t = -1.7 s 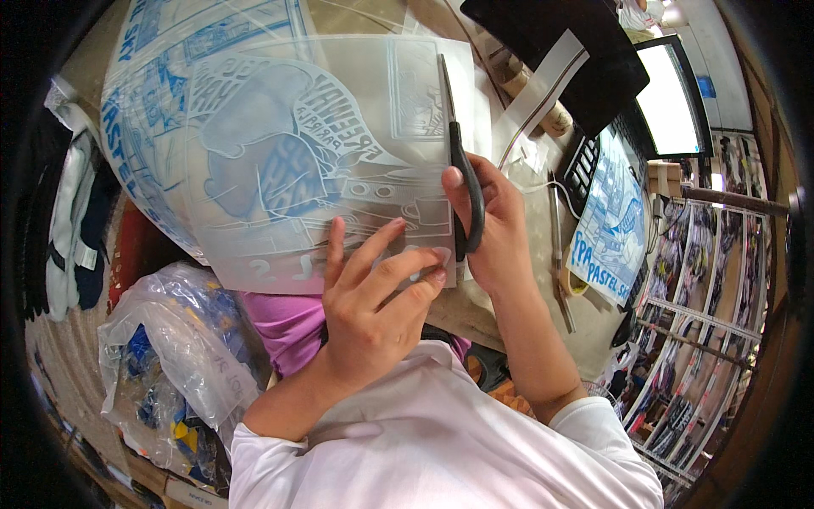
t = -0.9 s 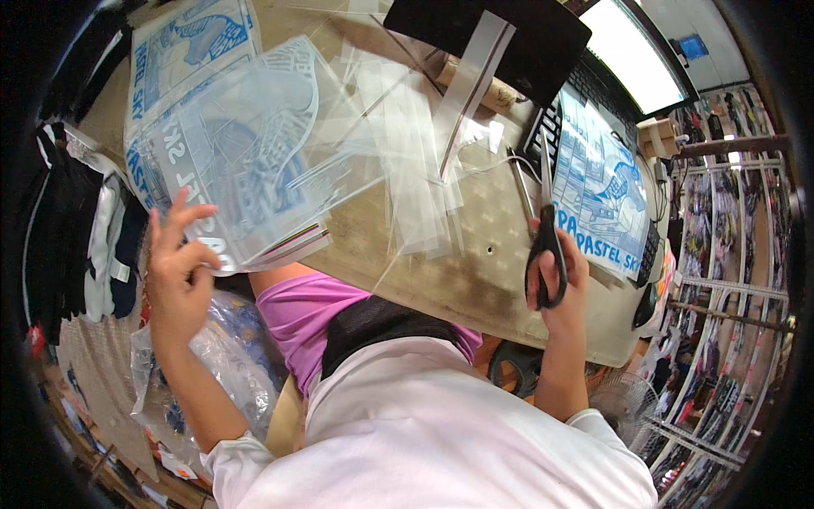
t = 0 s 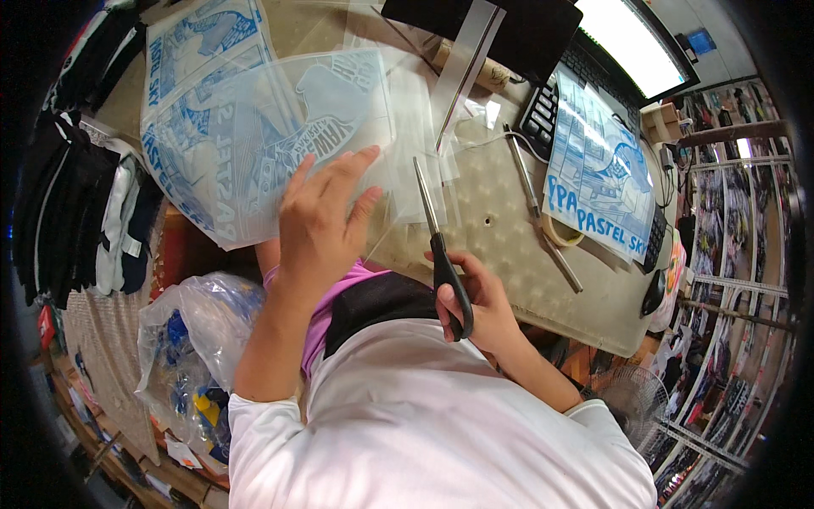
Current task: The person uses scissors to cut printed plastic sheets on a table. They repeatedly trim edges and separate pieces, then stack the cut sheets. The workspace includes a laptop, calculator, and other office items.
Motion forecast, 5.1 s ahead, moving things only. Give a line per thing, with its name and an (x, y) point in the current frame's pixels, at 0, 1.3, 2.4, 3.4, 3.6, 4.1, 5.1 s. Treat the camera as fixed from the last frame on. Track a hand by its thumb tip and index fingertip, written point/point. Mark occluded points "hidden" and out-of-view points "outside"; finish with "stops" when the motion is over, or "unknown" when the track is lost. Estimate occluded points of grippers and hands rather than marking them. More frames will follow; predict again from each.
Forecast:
black-handled scissors: (440, 252) (430, 236) (433, 248) (428, 202) (426, 193) (416, 153) (410, 94)
single blue-printed plastic sheet: (295, 143) (319, 147) (322, 148) (312, 145) stops
left hand: (377, 193)/(372, 155) (392, 216)/(404, 207) (398, 217)/(405, 210) (397, 217)/(401, 214) (397, 218)/(402, 213) (397, 218)/(401, 218) (400, 230)/(396, 231)
right hand: (434, 289)/(429, 257) (427, 261)/(420, 259) (423, 281)/(423, 265) (413, 226)/(417, 224) (412, 216)/(416, 217) (406, 171)/(413, 179) (396, 101)/(409, 118)

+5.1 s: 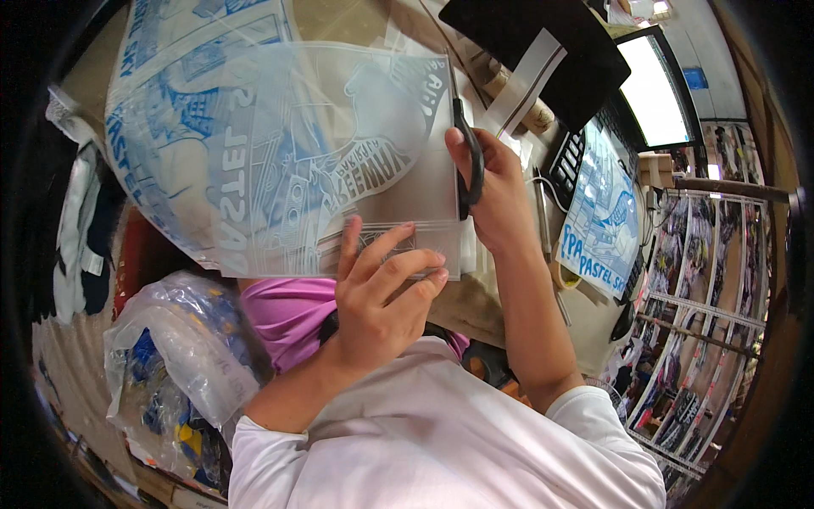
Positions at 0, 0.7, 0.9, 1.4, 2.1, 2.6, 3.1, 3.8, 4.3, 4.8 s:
black-handled scissors: (460, 122) (506, 179) (516, 179) (518, 182) (522, 182) (525, 179) stops
single blue-printed plastic sheet: (341, 155) (266, 72) (259, 71) (253, 71) outside (312, 112) (161, 124) (153, 149) (308, 150) (307, 138)
left hand: (435, 279)/(434, 282) (218, 92)/(165, 70) (215, 95)/(156, 74) (201, 69)/(150, 65) (253, 5)/outside (325, 192)/(347, 160) (145, 189)/(145, 166) (121, 341)/(126, 211) (416, 270)/(395, 203) (216, 235)/(209, 209)
right hand: (451, 132)/(447, 145) (498, 203)/(487, 186) (506, 205)/(494, 185) (506, 210)/(495, 187) (512, 214)/(498, 187) (507, 206)/(502, 178) stops

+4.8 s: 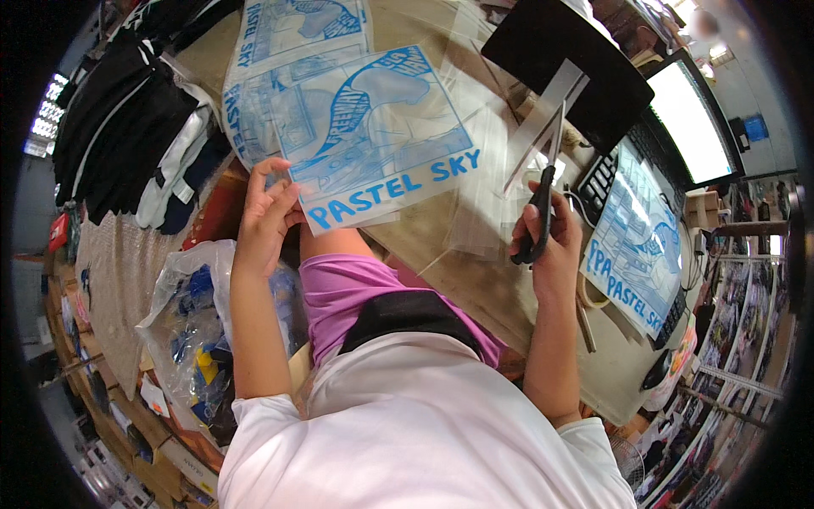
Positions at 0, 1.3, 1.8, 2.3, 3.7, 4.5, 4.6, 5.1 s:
black-handled scissors: (546, 182) (463, 251) (463, 247) (463, 252) (460, 259) (464, 207) (464, 196) (470, 159)
single blue-printed plastic sheet: (373, 134) (371, 142) (376, 143) (374, 142) (374, 143) (373, 149) (374, 150) (378, 162)
left hand: (294, 185)/(293, 169) (425, 214)/(409, 188) (426, 214)/(409, 188) (428, 215)/(410, 189) (435, 209)/(421, 177) (433, 219)/(420, 189) (432, 223)/(420, 191) (433, 246)/(420, 212)
right hand: (524, 206)/(529, 186) (461, 275)/(448, 260) (462, 272)/(447, 255) (457, 277)/(447, 258) (444, 288)/(448, 266) (448, 227)/(449, 223) (450, 216)/(450, 214) (453, 170)/(457, 173)

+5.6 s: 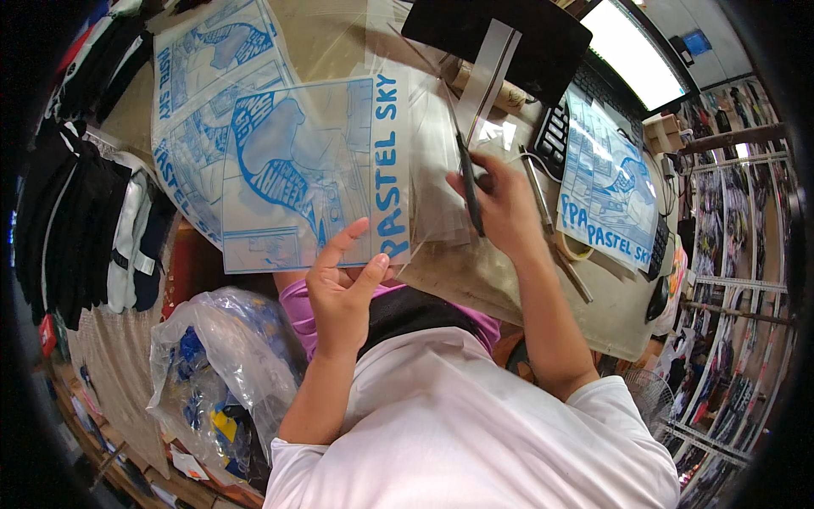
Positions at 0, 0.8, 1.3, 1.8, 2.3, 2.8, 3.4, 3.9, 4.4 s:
black-handled scissors: (464, 155) (489, 180) (504, 196) stops
single blue-printed plastic sheet: (315, 174) (371, 185) (591, 174) (620, 198) (626, 201) (631, 202) stops
left hand: (384, 258)/(366, 221) (339, 299)/(342, 245) (230, 329)/(237, 295) unknown
right hand: (451, 177)/(463, 166) (473, 179)/(486, 152) (641, 235)/(650, 235) (643, 257)/(649, 258) (643, 261)/(652, 256) (646, 269)/(650, 272) (646, 269)/(650, 281) stops

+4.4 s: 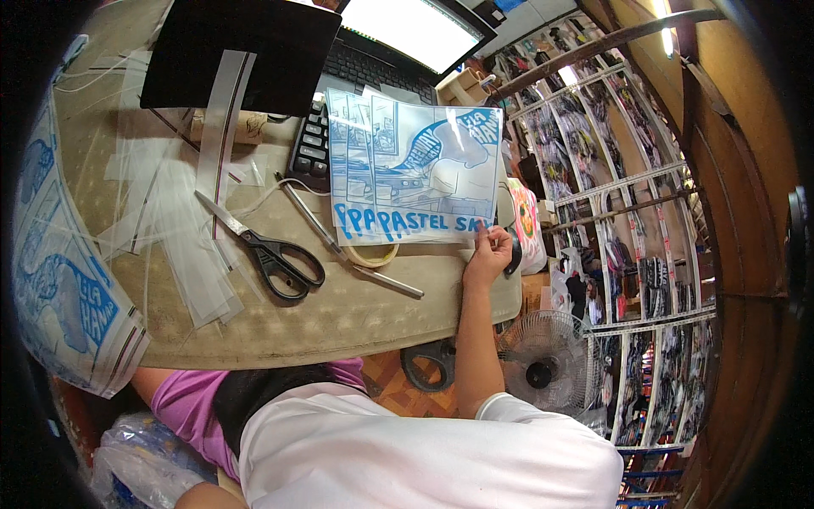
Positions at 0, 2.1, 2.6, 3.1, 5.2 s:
black-handled scissors: (258, 243) (258, 243) (258, 243) (258, 243) (263, 228)
single blue-printed plastic sheet: (440, 171) (438, 171) (438, 172) (414, 170) (414, 170)
clear plastic strip with dark stripe: (221, 127) (221, 127) (221, 127) (221, 127) (174, 172)
right hand: (481, 226)/(491, 239) (479, 225)/(491, 237) (480, 226)/(490, 238) (480, 229)/(495, 224) (296, 266)/(311, 250)

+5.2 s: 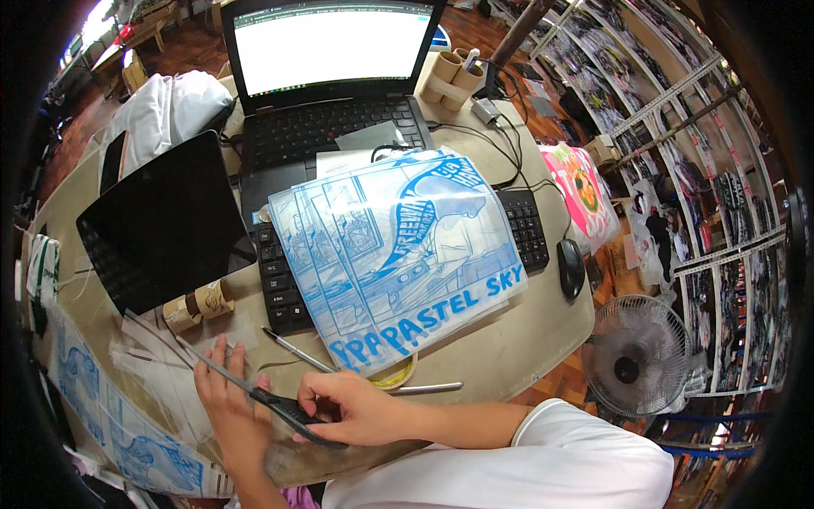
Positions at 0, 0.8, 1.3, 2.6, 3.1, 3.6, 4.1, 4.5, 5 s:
black-handled scissors: (270, 401) (269, 388) (262, 382) (254, 356) (250, 359) (253, 347) (249, 345) (250, 343) (249, 351)
stack of long blue-printed plastic sheets: (108, 420) (108, 420) (108, 420) (108, 420) (121, 410) (120, 412) (120, 411) (120, 407) (121, 401)
left hand: (257, 384)/(235, 351) (149, 482)/(136, 478) (172, 472)/(166, 465) (127, 370)/(118, 351) (145, 458)/(144, 467) (142, 468)/(135, 477) (140, 473)/(136, 472) (126, 467)/(126, 460) (117, 453)/(114, 454)
right hand: (307, 431)/(316, 411) (301, 429)/(277, 396) (251, 414)/(217, 382) (252, 413)/(235, 374) stops

